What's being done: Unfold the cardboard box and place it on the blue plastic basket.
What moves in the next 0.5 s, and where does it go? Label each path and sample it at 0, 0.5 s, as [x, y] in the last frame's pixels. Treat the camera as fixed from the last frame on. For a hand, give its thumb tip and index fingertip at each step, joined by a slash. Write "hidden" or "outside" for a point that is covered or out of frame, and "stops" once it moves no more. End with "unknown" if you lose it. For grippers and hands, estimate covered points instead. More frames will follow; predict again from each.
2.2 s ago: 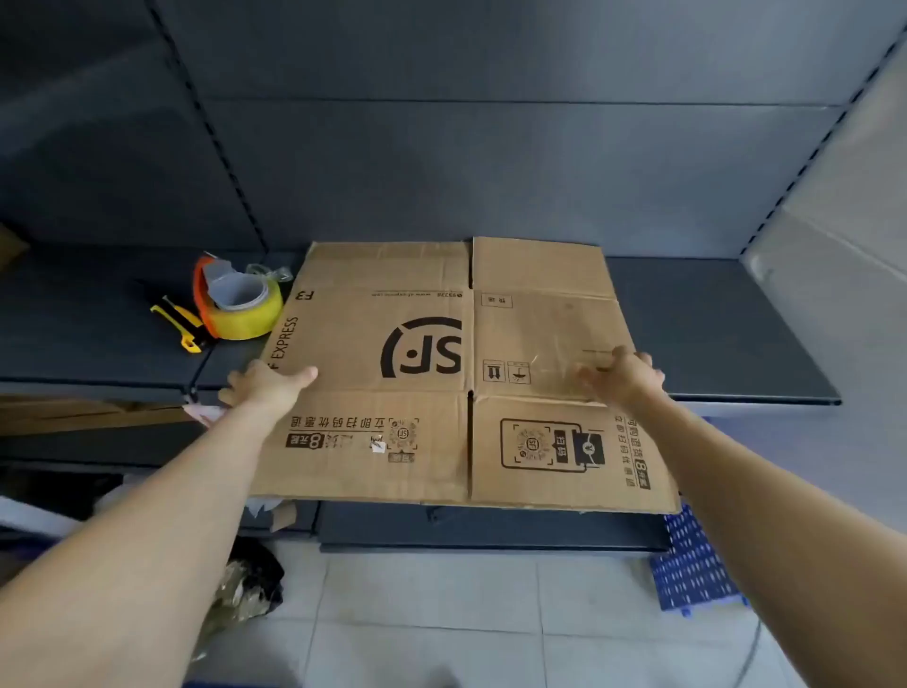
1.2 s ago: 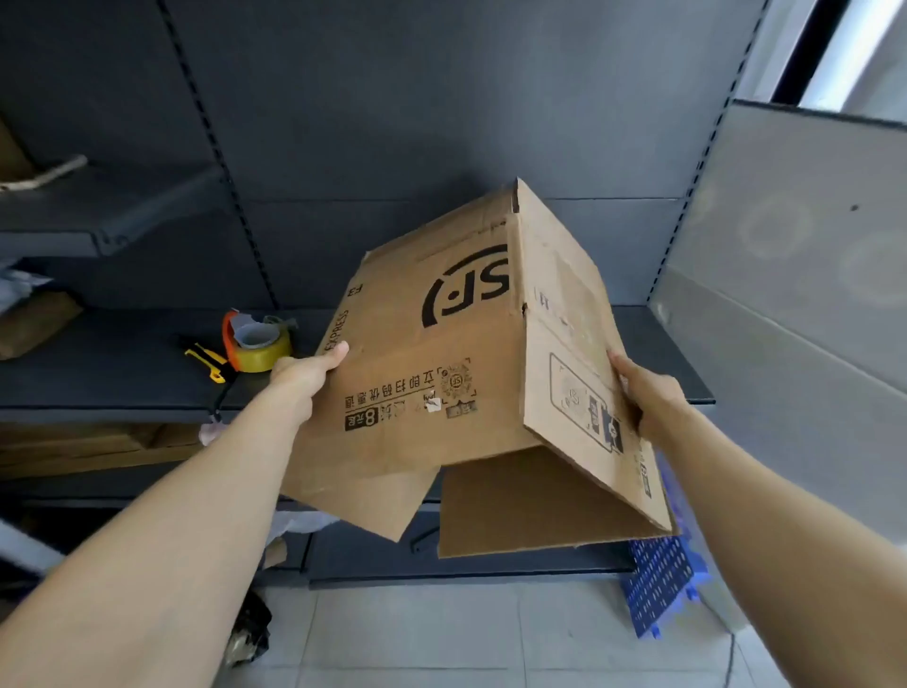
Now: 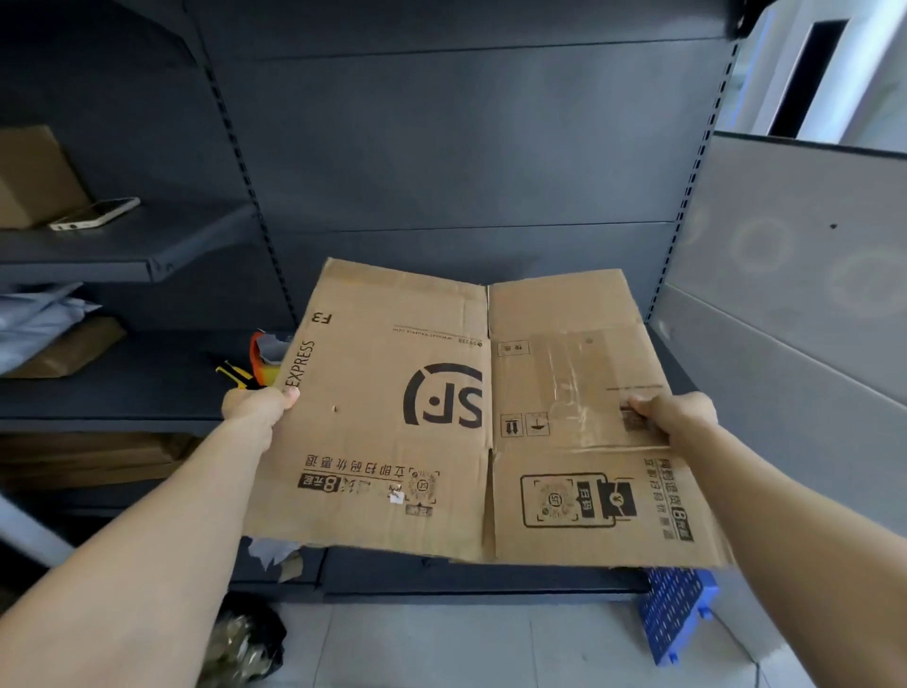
brown SF Express cardboard box: [482, 414] [450, 492]
left hand: [297, 391]/[269, 402] [152, 525]/[135, 520]
right hand: [625, 396]/[651, 414] [642, 424]/[648, 439]

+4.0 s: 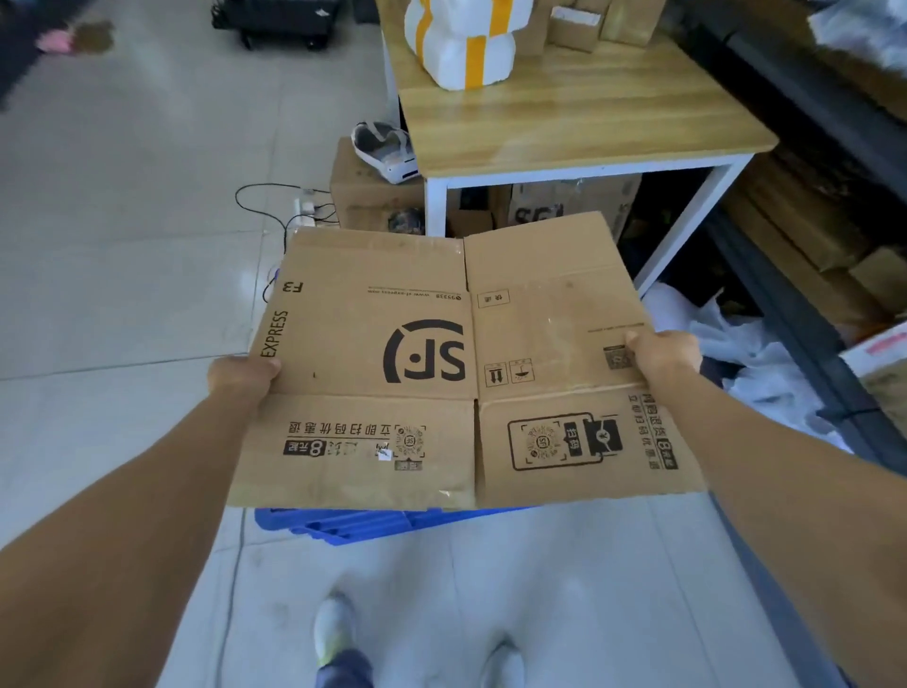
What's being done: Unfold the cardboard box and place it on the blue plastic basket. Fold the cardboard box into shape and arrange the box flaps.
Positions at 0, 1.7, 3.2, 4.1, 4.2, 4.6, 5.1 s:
brown SF Express cardboard box: [465, 366] [467, 413] [543, 254] [574, 233] [576, 233] [580, 253] [583, 276]
left hand: [279, 360]/[265, 369] [416, 495]/[422, 501] [454, 168]/[440, 176] [473, 134]/[439, 184] [484, 131]/[440, 180] [511, 118]/[448, 166] [510, 162]/[470, 185]
right hand: [634, 332]/[640, 353] [594, 475]/[602, 474] [711, 128]/[751, 133] [606, 169]/[642, 148] [608, 168]/[655, 131] [615, 188]/[658, 157] [602, 183]/[635, 199]

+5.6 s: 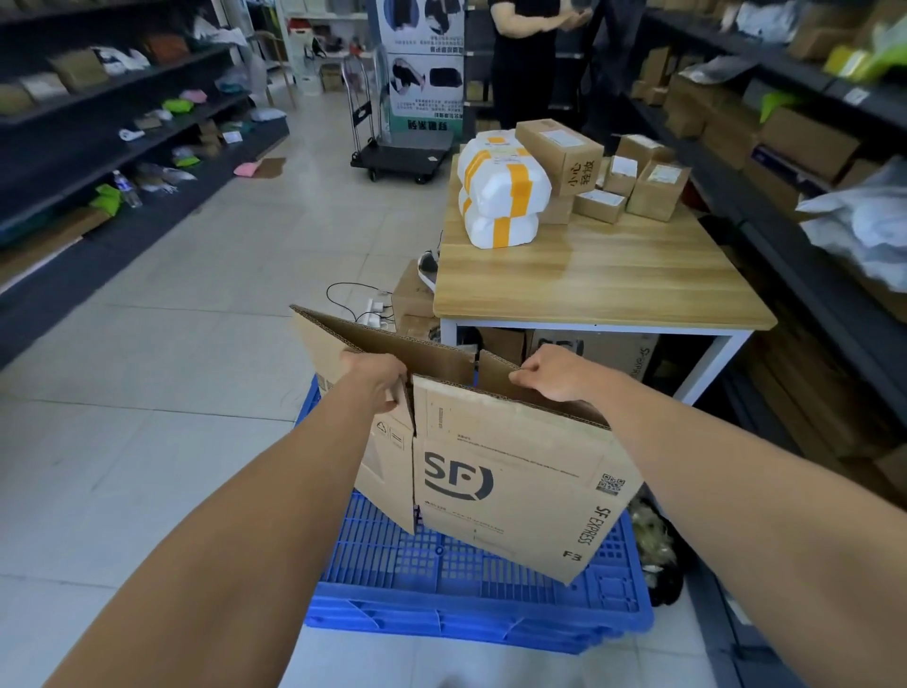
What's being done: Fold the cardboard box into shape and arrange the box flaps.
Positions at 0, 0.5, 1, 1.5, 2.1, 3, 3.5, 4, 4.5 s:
brown SF Express cardboard box: [465, 451] [510, 412] [516, 407] [511, 418] [513, 412] [512, 399] [505, 396] [501, 400] [500, 402]
left hand: [403, 381]/[374, 359] [383, 376]/[390, 336] [385, 391]/[394, 361] [384, 398]/[392, 364] [408, 398]/[411, 339] [415, 386]/[410, 333] [436, 386]/[449, 334] [438, 383]/[447, 336] [432, 376]/[452, 358]
right hand: [512, 372]/[539, 387] [598, 319]/[610, 345] [619, 359]/[611, 361] [628, 362]/[620, 358] [600, 336]/[590, 301] [588, 328]/[574, 291] [598, 312]/[593, 286] [593, 313]/[595, 287] [588, 326]/[603, 292]

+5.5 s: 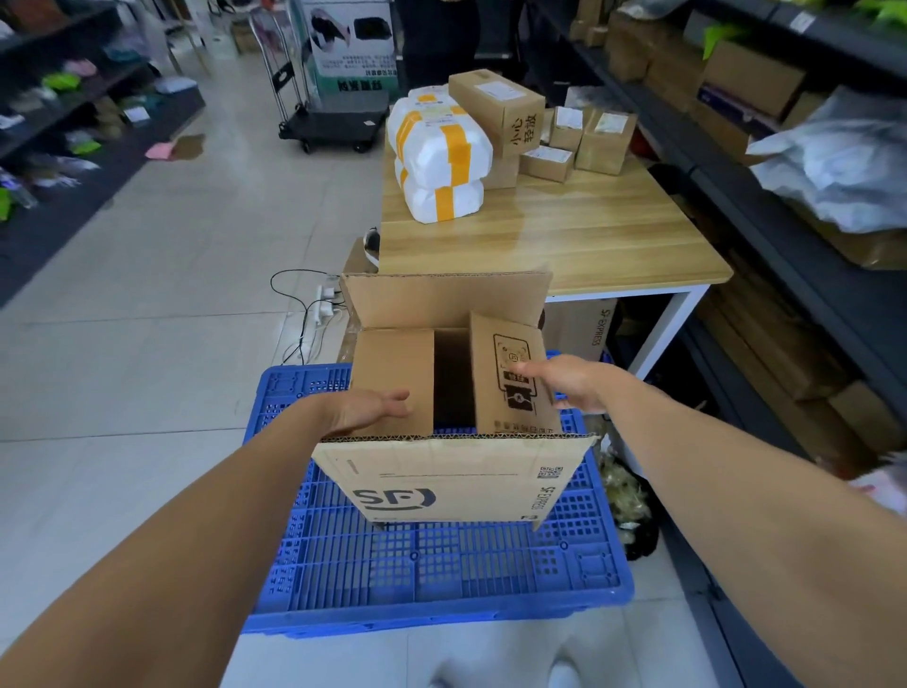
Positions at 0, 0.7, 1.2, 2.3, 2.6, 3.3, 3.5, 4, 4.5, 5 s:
brown SF Express cardboard box: [451, 411] [451, 419] [455, 422] [452, 422] [462, 440] stops
left hand: [417, 406]/[411, 390] [417, 400]/[404, 401] [392, 389]/[374, 360] [401, 388]/[411, 369] [412, 369]/[427, 350] [855, 245]/[906, 148] outside outside outside outside
right hand: [513, 368]/[515, 367] [533, 311]/[539, 334] [528, 346]/[536, 350] [530, 356]/[550, 346] [548, 327]/[556, 321] outside outside outside outside outside

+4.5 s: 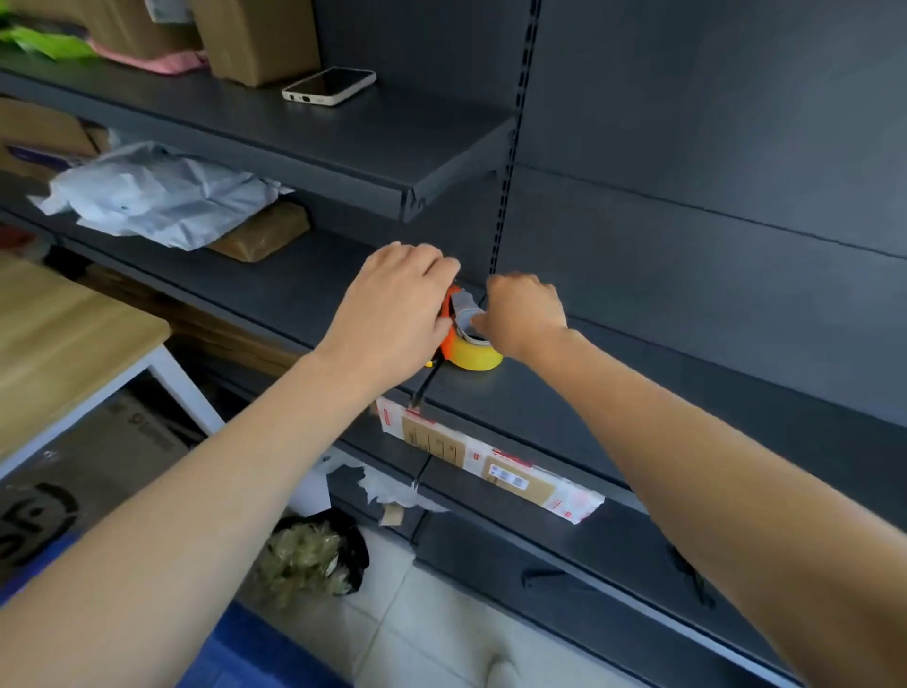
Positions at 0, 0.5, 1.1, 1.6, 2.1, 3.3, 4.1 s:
orange tape dispenser with yellow tape roll: [469, 335] [467, 325] [516, 310] [591, 334] [598, 470] hidden outside
left hand: [446, 311]/[452, 256] [438, 340]/[439, 305] [485, 325]/[494, 289] [546, 327]/[562, 274] [551, 545]/[550, 435] unknown
right hand: [485, 308]/[497, 303] [441, 335]/[465, 331] [519, 318]/[514, 315] [602, 360]/[590, 350] [614, 575]/[577, 475] unknown

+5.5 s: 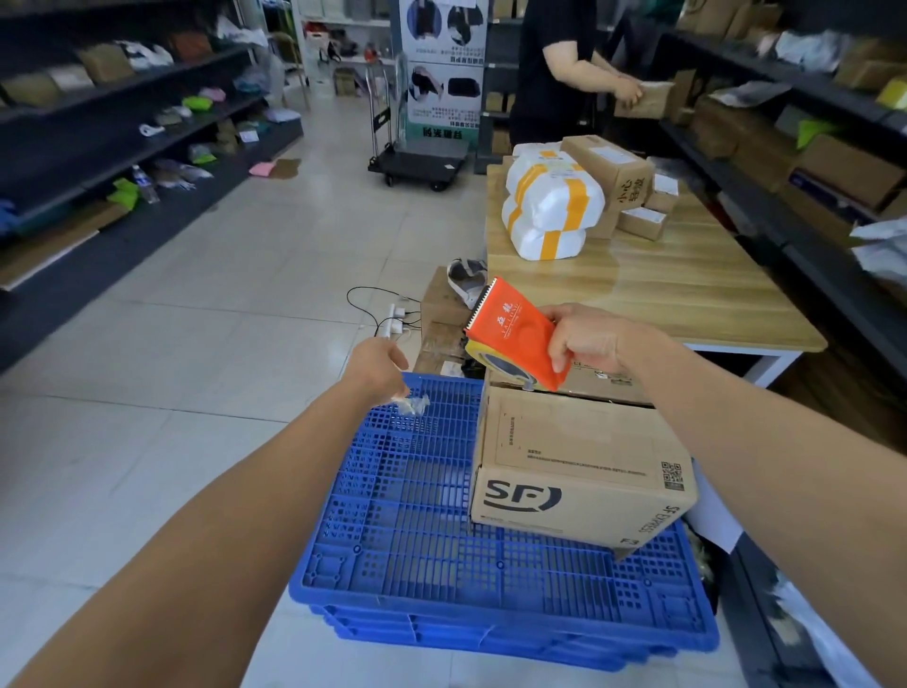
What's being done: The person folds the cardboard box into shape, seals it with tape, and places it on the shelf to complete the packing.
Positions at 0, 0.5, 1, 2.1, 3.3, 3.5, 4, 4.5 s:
orange tape dispenser with yellow tape roll: [514, 338] [491, 338] [491, 334] [586, 290] [639, 267] [643, 273] [639, 288] [632, 288]
crumpled scrap of clear tape: [411, 404] [398, 395] [403, 399] [418, 492] stops
left hand: [403, 392]/[404, 372] [385, 392]/[391, 378] [389, 383]/[391, 392] [569, 273]/[561, 282] [578, 254]/[582, 295] [618, 236]/[606, 293] [640, 258]/[615, 276] [659, 289]/[627, 273]
right hand: [555, 372]/[509, 332] [531, 373]/[488, 335] [530, 368]/[486, 337] [636, 312]/[574, 289] [688, 188]/[606, 223] [682, 196]/[606, 232] [661, 224]/[614, 237] [644, 239]/[602, 257]

